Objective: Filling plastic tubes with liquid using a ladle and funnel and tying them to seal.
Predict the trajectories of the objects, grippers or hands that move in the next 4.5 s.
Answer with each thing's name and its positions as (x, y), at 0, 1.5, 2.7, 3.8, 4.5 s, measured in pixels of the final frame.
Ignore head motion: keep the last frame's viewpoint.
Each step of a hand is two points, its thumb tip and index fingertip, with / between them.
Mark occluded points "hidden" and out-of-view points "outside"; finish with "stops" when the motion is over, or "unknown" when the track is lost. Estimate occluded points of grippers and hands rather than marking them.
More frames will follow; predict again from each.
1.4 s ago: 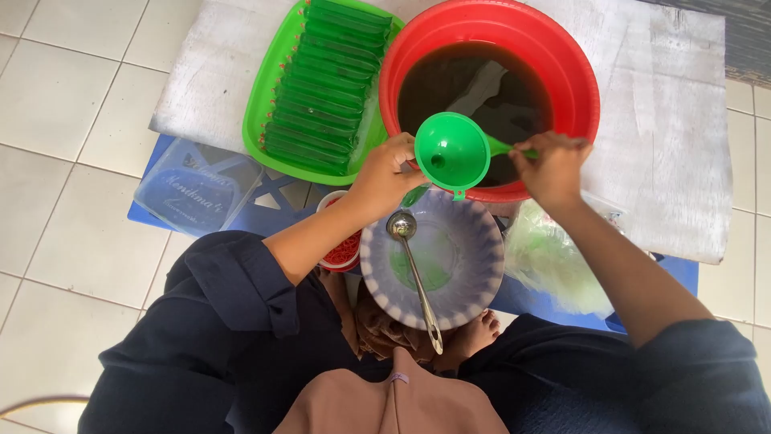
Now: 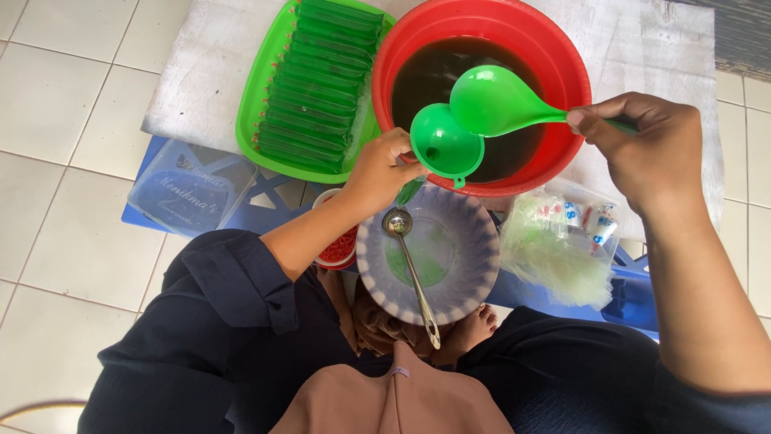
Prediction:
green plastic funnel: (447, 141) (440, 123) (443, 122) (459, 118) (485, 111)
green plastic ladle: (506, 104) (495, 124) (519, 80) (541, 186) (449, 245)
plastic tube of green liquid: (410, 190) (407, 179) (413, 178) (423, 176) (440, 176)
left hand: (435, 166)/(438, 160) (430, 155)/(432, 145) (439, 152)/(443, 137) (449, 150)/(453, 143) (470, 148)/(467, 144)
right hand: (571, 114)/(579, 115) (527, 134)/(534, 134) (584, 100)/(589, 103) (597, 183)/(601, 175) (523, 147)/(549, 111)

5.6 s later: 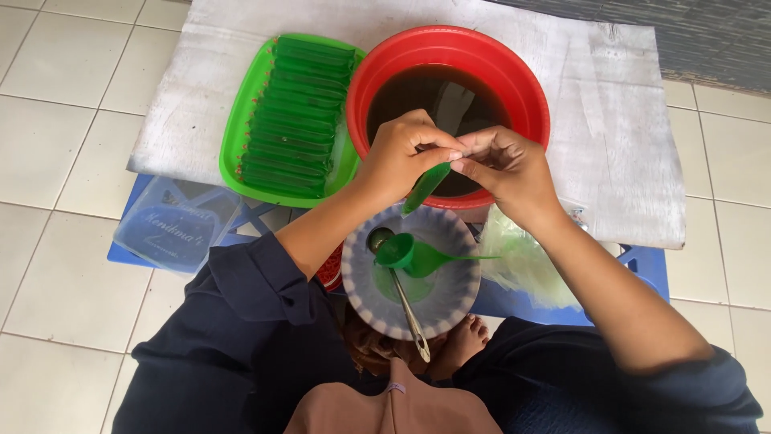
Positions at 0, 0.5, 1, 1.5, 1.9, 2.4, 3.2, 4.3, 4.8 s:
plastic tube of green liquid: (426, 186) (440, 177) (451, 174) (446, 174) (448, 192) (453, 189) (428, 206) (417, 177) (345, 139)
left hand: (457, 151)/(462, 145) (452, 128)/(447, 115) (467, 151)/(463, 150) (467, 125)/(464, 124) (454, 117)/(452, 118) (457, 112)/(453, 116) (462, 142)/(463, 146) (391, 100)/(397, 111) (347, 106)/(358, 123)
right hand: (449, 165)/(454, 145) (456, 146)/(467, 140) (453, 144)/(466, 141) (435, 170)/(447, 158) (453, 163)/(435, 167) (444, 172)/(448, 167) (458, 134)/(443, 127) (423, 167)/(414, 163) (365, 232)/(363, 226)

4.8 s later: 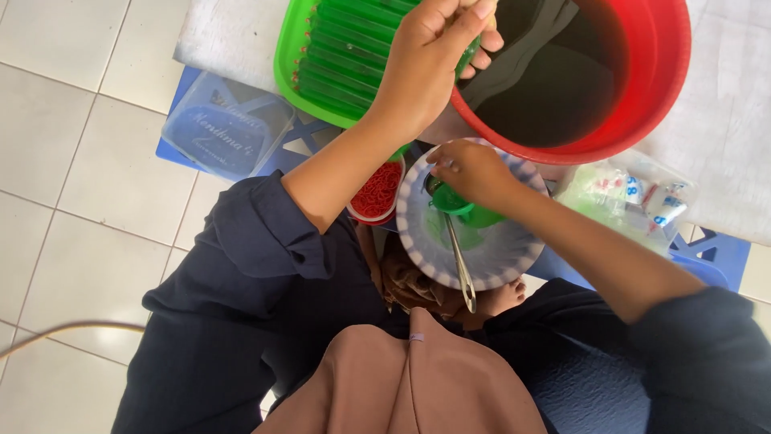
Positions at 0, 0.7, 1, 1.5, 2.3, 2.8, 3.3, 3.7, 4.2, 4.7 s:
plastic tube of green liquid: (467, 53) (469, 3) (476, 14) (473, 66) (489, 155) (488, 155) (492, 158) (492, 169) (498, 161) (541, 129)
red rubber band: hidden hidden hidden (485, 123) (576, 99) (560, 111) (573, 109) (604, 98) (614, 144) (586, 91)
left hand: (486, 4)/(488, 33) (459, 15)/(474, 29) (472, 21)/(475, 43) (492, 28)/(495, 48) (566, 90)/(565, 101) (564, 90)/(563, 96) (569, 107)/(569, 108) (577, 125)/(577, 123) (570, 111)/(570, 114) (581, 103)/(575, 117)
right hand: (433, 171)/(430, 164) (385, 162)/(392, 166) (362, 181)/(367, 180) (481, 110)/(482, 116) (585, 111)/(590, 112) (572, 115)/(574, 107) (569, 119)/(572, 103) (612, 104)/(612, 100) (588, 120)/(589, 116) (595, 108)/(583, 103)

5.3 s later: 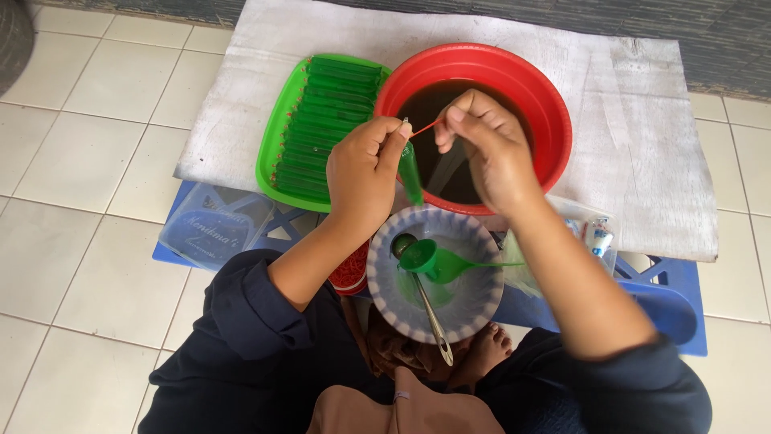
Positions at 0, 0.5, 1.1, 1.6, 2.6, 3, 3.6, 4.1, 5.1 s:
plastic tube of green liquid: (410, 171) (427, 121) (452, 52) (556, 190) (523, 92) (554, 112) (432, 202) (452, 173) (444, 203)
red rubber band: (423, 129) (427, 136) (448, 139) hidden hidden hidden (482, 140) (469, 161) (447, 198)
left hand: (404, 126)/(410, 142) (424, 112)/(419, 118) (466, 107)/(468, 118) (479, 138)/(483, 142) (479, 134)/(480, 142) (485, 133)/(489, 142) (472, 131)/(474, 140) (452, 142)/(458, 142) (444, 186)/(446, 195)
right hand: (454, 112)/(445, 125) (441, 146)/(434, 152) (441, 156)/(451, 174) (448, 162)/(455, 166) (460, 159)/(462, 172) (464, 158)/(462, 170) (505, 135)/(498, 146) (449, 169)/(448, 145) (456, 216)/(451, 217)

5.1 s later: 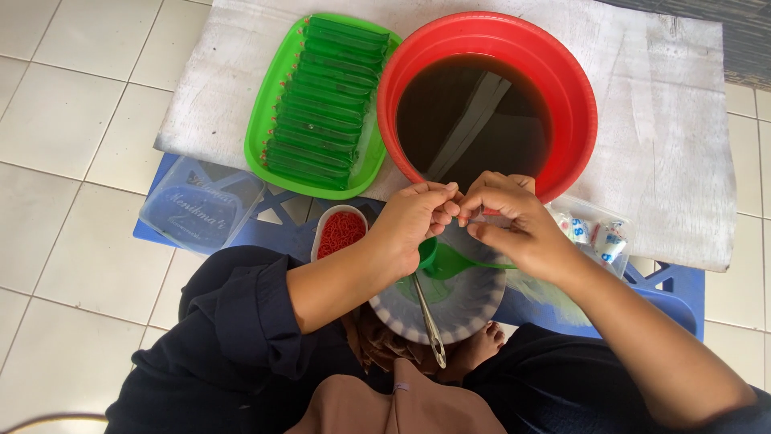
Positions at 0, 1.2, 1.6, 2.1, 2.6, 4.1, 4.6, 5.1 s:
plastic tube of green liquid: (455, 207) (457, 197) (463, 219) (471, 218) (463, 207) (456, 205) (439, 221) (435, 233)
red rubber band: (459, 203) (468, 191) (475, 202) hidden hidden hidden hidden hidden
left hand: (455, 186)/(457, 195) (465, 170)/(468, 183) (464, 191)/(457, 200) (478, 185)/(464, 197) (466, 164)/(455, 182) (464, 166)/(460, 176) (441, 202)/(439, 208) (438, 210)/(437, 215)
right hand: (468, 227)/(464, 229) (478, 194)/(469, 200) (483, 204)/(466, 197) (474, 208)/(475, 196) (466, 184)/(462, 175) (466, 182)/(469, 176) (442, 211)/(446, 206) (446, 218)/(447, 217)

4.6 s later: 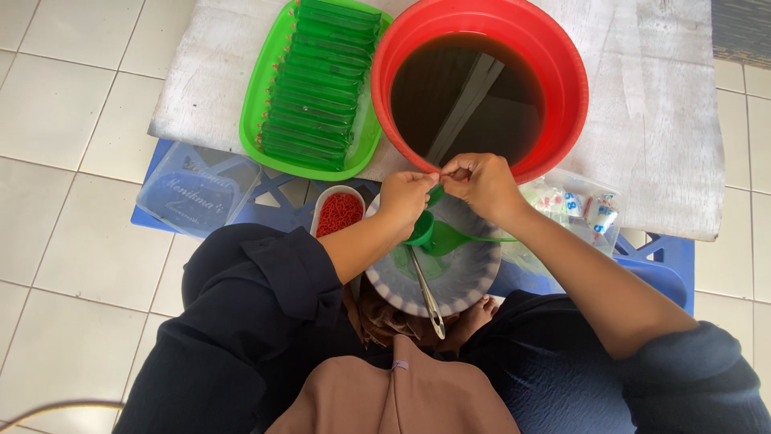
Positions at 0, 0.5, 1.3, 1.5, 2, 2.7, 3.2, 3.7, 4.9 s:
plastic tube of green liquid: (435, 194) (431, 207) (437, 207) (438, 205) (445, 204) stops
left hand: (437, 175)/(435, 182) (434, 184)/(434, 190) (440, 186)/(437, 190) (437, 184)/(436, 188) (442, 186)/(442, 191) (444, 189)/(444, 191) (443, 185)/(443, 188) (445, 183)/(446, 182) (456, 191)/(451, 189)
right hand: (438, 183)/(442, 178) (442, 191)/(443, 189) (448, 195)/(447, 192) (446, 190)/(446, 187) (456, 197)/(448, 189) (454, 193)/(452, 189) (455, 193)/(454, 189) (456, 192)/(456, 187) (462, 183)/(456, 183)

